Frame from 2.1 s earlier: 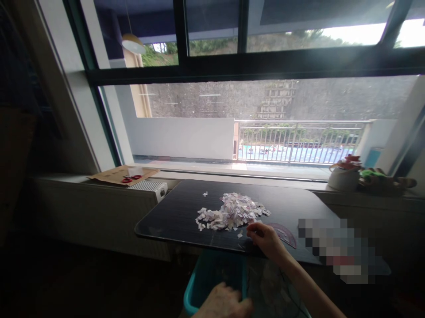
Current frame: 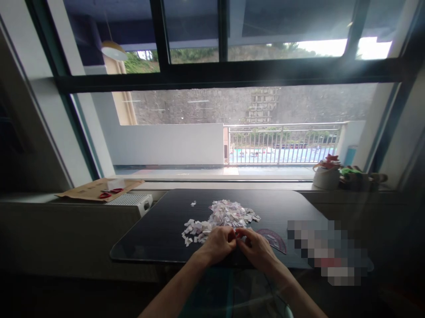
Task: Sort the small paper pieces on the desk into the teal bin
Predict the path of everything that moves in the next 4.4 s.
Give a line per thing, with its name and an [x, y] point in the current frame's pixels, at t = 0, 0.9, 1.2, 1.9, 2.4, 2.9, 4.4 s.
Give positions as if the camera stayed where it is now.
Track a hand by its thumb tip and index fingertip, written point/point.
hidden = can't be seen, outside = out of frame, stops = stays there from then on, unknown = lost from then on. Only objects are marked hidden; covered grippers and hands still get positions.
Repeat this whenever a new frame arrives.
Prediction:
left hand: [234, 241]/[235, 244] [234, 234]/[235, 236] [235, 240]/[238, 240] stops
right hand: [240, 242]/[234, 234] [243, 237]/[238, 235] [246, 236]/[240, 234] [244, 237]/[239, 235] [246, 235]/[241, 234] [243, 237]/[240, 238] [244, 238]/[239, 240]

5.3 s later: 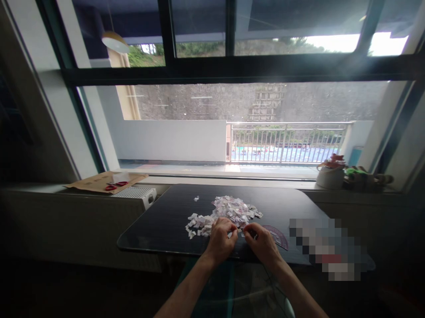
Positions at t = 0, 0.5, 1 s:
right hand: [246, 231]/[242, 233] [247, 232]/[244, 234] [256, 231]/[254, 233]

